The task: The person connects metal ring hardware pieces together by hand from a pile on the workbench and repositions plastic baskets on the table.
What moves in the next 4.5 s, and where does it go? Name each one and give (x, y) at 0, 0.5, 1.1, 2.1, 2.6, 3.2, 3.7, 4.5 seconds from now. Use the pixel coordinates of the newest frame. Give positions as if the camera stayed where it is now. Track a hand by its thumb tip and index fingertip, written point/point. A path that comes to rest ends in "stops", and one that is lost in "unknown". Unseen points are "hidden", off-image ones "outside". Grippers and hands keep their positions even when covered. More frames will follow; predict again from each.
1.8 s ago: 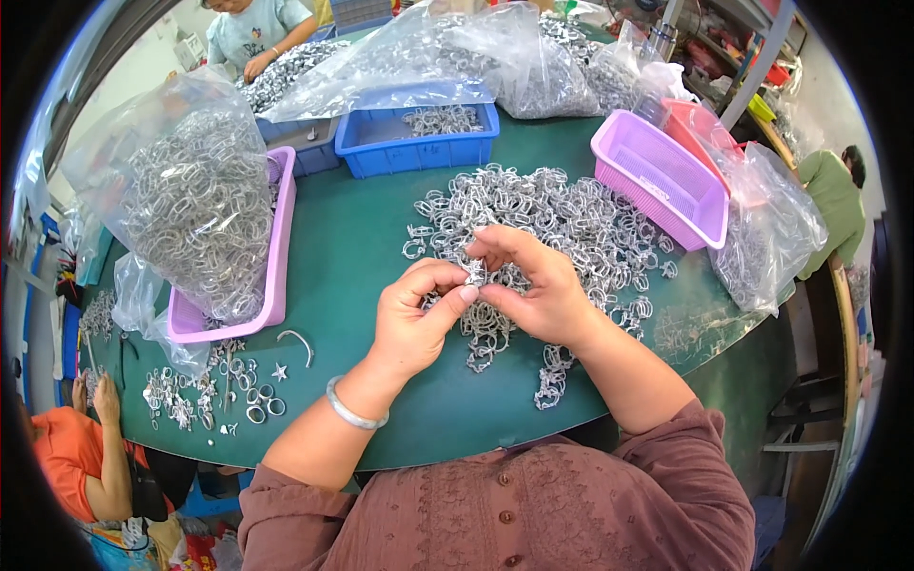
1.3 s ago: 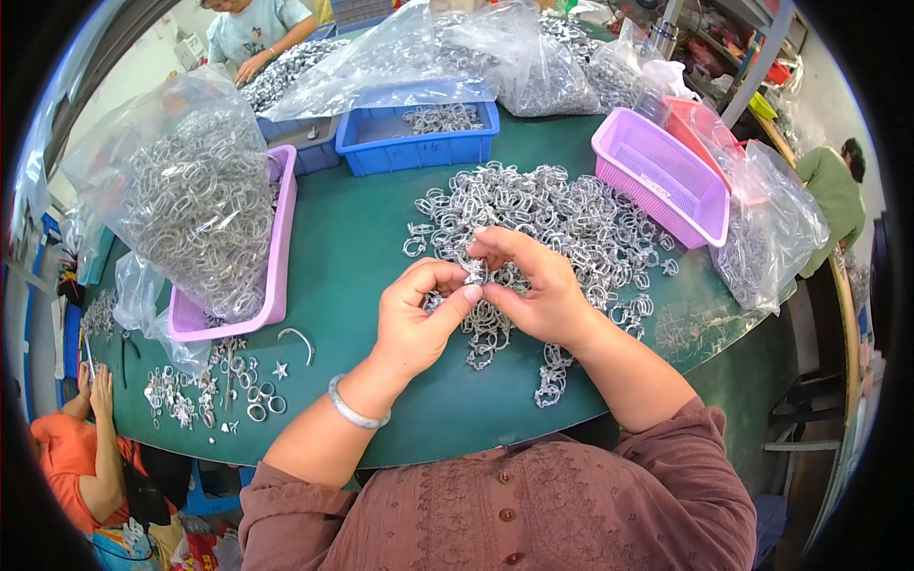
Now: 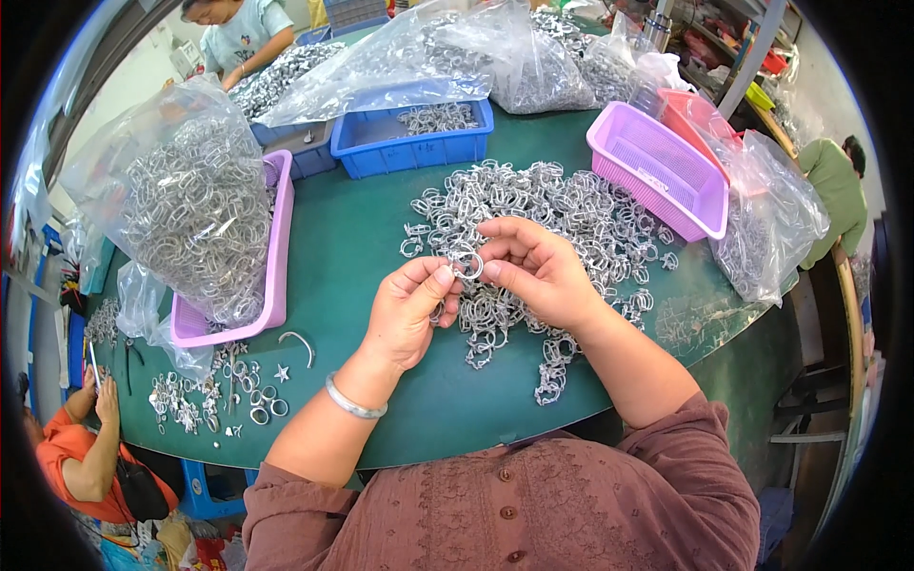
silver metal ring piece: (466, 263) (467, 267) (469, 276) (469, 265) (467, 263) (465, 264) (459, 258) (410, 274)
left hand: (444, 266)/(457, 269) (441, 263)/(454, 263) (451, 269)/(454, 274) (461, 281)/(459, 254) (460, 281)/(459, 251) (455, 277)/(459, 251) (445, 266)/(455, 248) (405, 244)/(411, 235)
right hand: (492, 266)/(479, 228) (490, 272)/(482, 228) (487, 277)/(480, 234) (486, 280)/(480, 233) (487, 278)/(481, 232) (488, 277)/(481, 235) (479, 270)/(473, 255) (469, 116)/(471, 99)

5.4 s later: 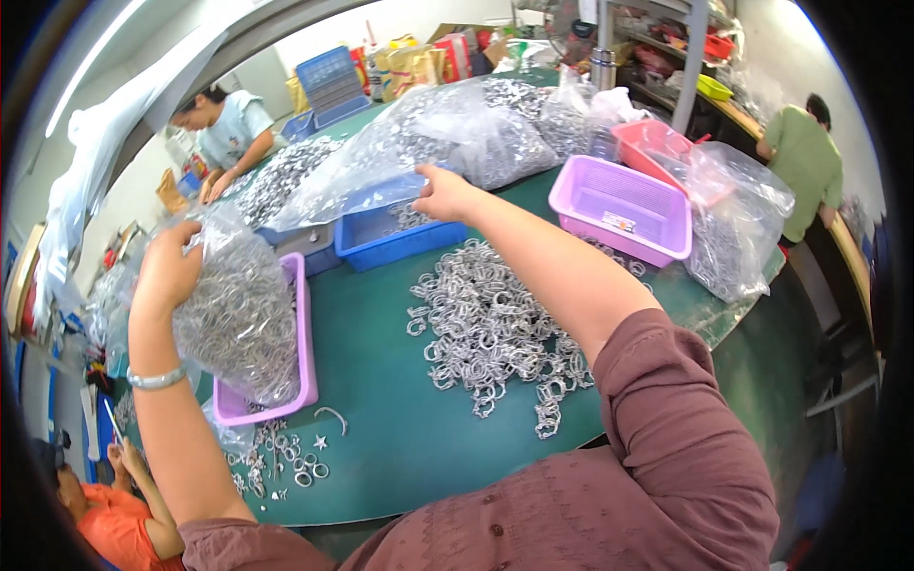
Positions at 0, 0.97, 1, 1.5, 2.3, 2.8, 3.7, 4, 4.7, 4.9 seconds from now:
empty purple plastic basket with label: (621, 210) (575, 172) (558, 178) (368, 301) (385, 278) (352, 254) (357, 273) (353, 264) (355, 282) (356, 282)
left hand: (196, 248)/(194, 229) (283, 352)/(261, 305) (298, 358)/(268, 303) (337, 446)/(359, 426) (350, 344)/(355, 340) (324, 324)/(335, 315) (351, 361)/(355, 355) (349, 349)/(352, 344) (406, 368)/(396, 332) (412, 363)/(407, 342)
right hand: (412, 206)/(412, 166) (640, 218)/(632, 209) (638, 222)/(628, 212) (471, 238)/(441, 234) (423, 363)/(427, 340) (439, 372)/(434, 351) (453, 375)/(444, 356) (458, 385)/(447, 369) (472, 307)/(462, 299) (478, 318)/(468, 311)

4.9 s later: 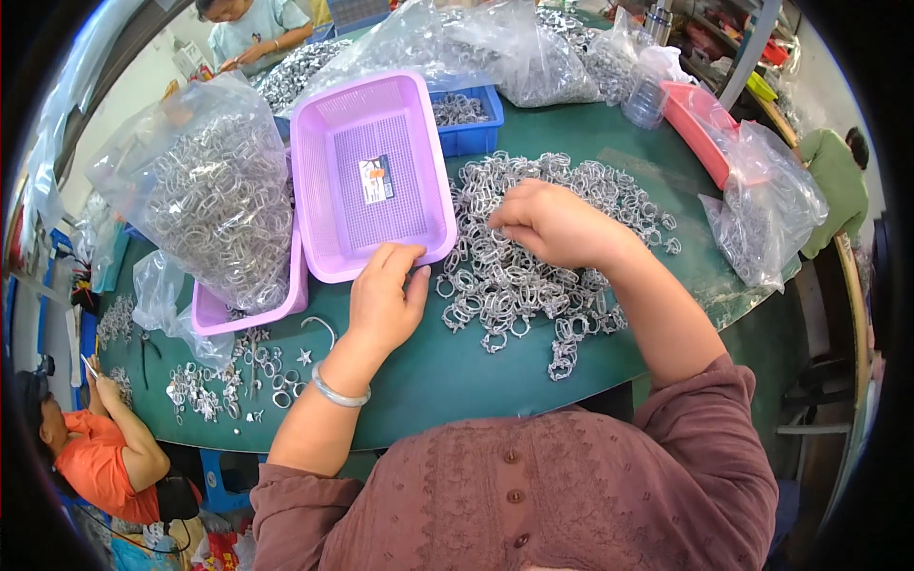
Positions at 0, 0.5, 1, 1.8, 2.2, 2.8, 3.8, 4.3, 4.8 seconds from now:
large empty clear plastic bag: (426, 46) (426, 46) (426, 46) (427, 38) outside (675, 55) (605, 49) (635, 61) (722, 43)
silver metal ring piece: hidden (489, 241) (502, 225) (482, 238) (476, 234) (471, 229) (617, 122) (588, 115) (535, 155)
left hand: (422, 274)/(421, 250) (470, 255)/(472, 236) (498, 254)/(493, 224) (481, 259)/(481, 239) (475, 254)/(479, 232) (466, 244)/(474, 227) (611, 118)/(617, 120) (578, 113)/(588, 112) (521, 152)/(536, 161)
right hand: (508, 233)/(497, 224) (510, 255)/(500, 241) (517, 223)/(506, 216) (459, 77)/(455, 46) outside outside (604, 53)/outside (656, 98)/(657, 85) (743, 47)/(740, 41)

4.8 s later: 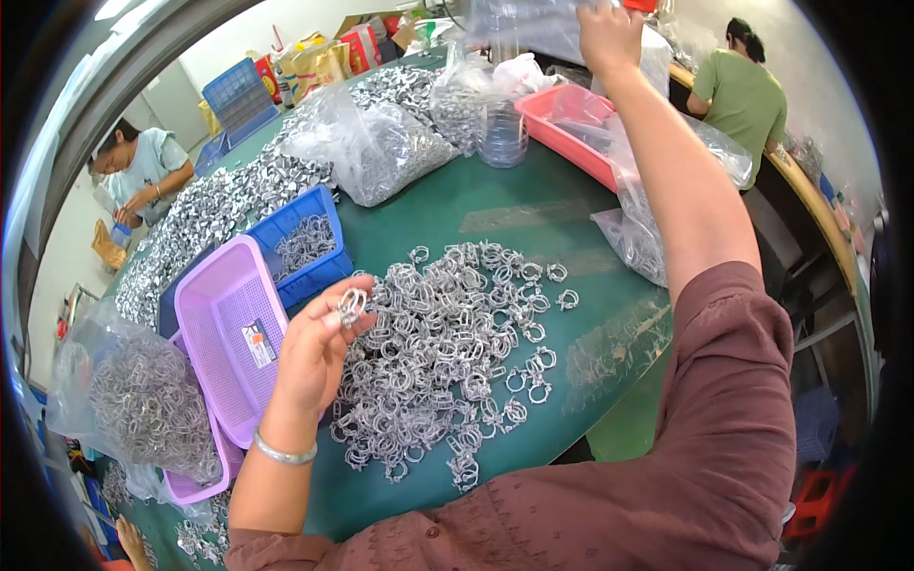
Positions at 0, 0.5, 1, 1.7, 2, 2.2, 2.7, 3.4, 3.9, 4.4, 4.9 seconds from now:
large empty clear plastic bag: (560, 29) (639, 119) (586, 103) outside hidden hidden (149, 20) (151, 58) (121, 94) (119, 81) (159, 5)
silver metal ring piece: (353, 304) (386, 336) (341, 385) (316, 424) (315, 433) (307, 436) (301, 436) (310, 433) (309, 430) stops
left hand: (334, 312)/(359, 306) (369, 344)/(393, 335) (331, 400)/(350, 392) (305, 435)/(320, 420) (306, 442)/(318, 424) (295, 446)/(309, 429) (291, 449)/(304, 434) (302, 445)/(314, 431) (301, 440)/(313, 424) (303, 436)/(315, 420) (301, 431)/(313, 416)
right hand: (590, 18)/(585, 12) (610, 145)/(597, 137) (588, 131)/(586, 115) unknown

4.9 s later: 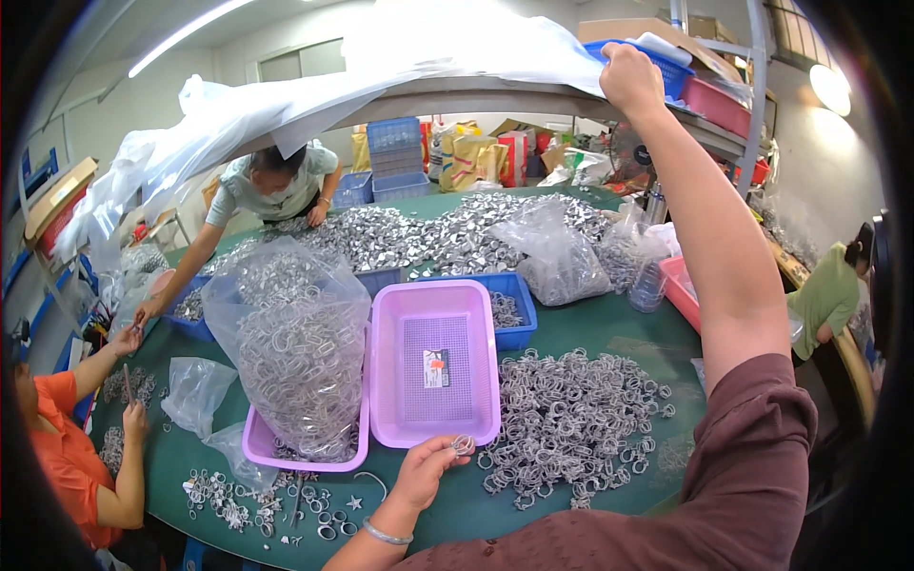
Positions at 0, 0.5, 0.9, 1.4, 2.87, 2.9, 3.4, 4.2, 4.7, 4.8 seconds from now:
silver metal ring piece: (463, 447) (483, 452) (497, 432) (520, 443) (509, 449) (510, 448) (510, 450) (507, 443) (510, 450) (511, 451)
left hand: (451, 449)/(466, 441) (472, 457)/(488, 448) (494, 441)/(500, 434) (521, 453)/(522, 441) (489, 453)/(500, 444) (490, 454)/(501, 446) (489, 451)/(498, 443) (484, 446)/(496, 436) (500, 459)/(503, 444) (501, 463)/(504, 452)
right hand: (612, 60)/(604, 52) (712, 148)/(702, 135) (529, 418)/(519, 403) (534, 444)/(525, 429) (524, 444)/(516, 434) (525, 444)/(517, 435) (526, 446)/(515, 439) (522, 448)/(516, 432) (526, 449)/(520, 437) (526, 449)/(519, 440)

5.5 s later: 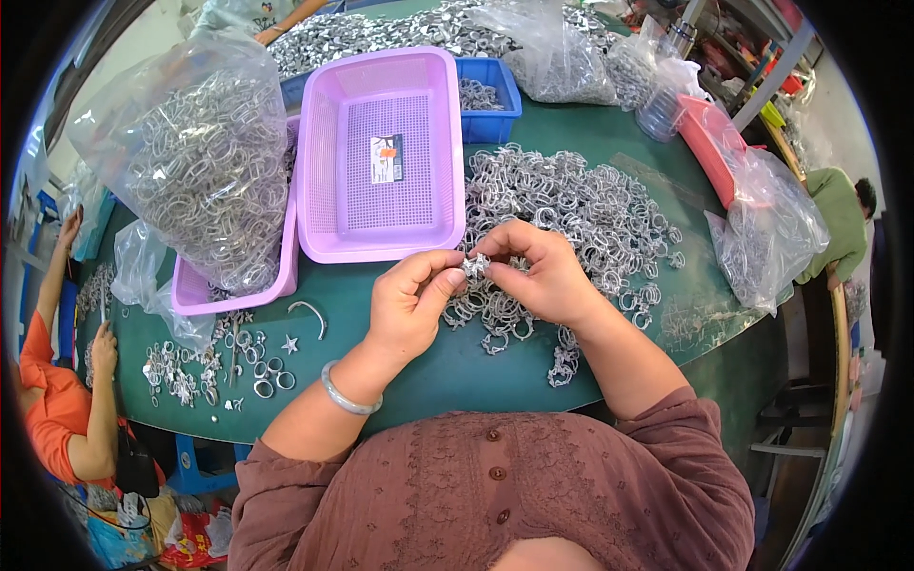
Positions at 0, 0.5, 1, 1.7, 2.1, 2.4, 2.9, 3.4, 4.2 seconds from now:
silver metal ring piece: (474, 267) (475, 266) (475, 265) (465, 254) (465, 253) (464, 252) (444, 252) (444, 289) hidden
left hand: (454, 275)/(462, 257) (457, 273)/(461, 252) (470, 292)/(467, 250) (454, 276)/(438, 213) (453, 274)/(439, 214) (454, 272)/(443, 216) (418, 255)/(450, 235) (469, 284)/(474, 279) (460, 269)/(476, 267)
right hand: (489, 267)/(485, 250) (489, 266)/(485, 249) (493, 264)/(489, 252) (489, 267)/(488, 243) (486, 266)/(488, 239) (486, 266)/(487, 236) (512, 256)/(505, 239) (527, 298)/(520, 284) (498, 286)/(494, 257)

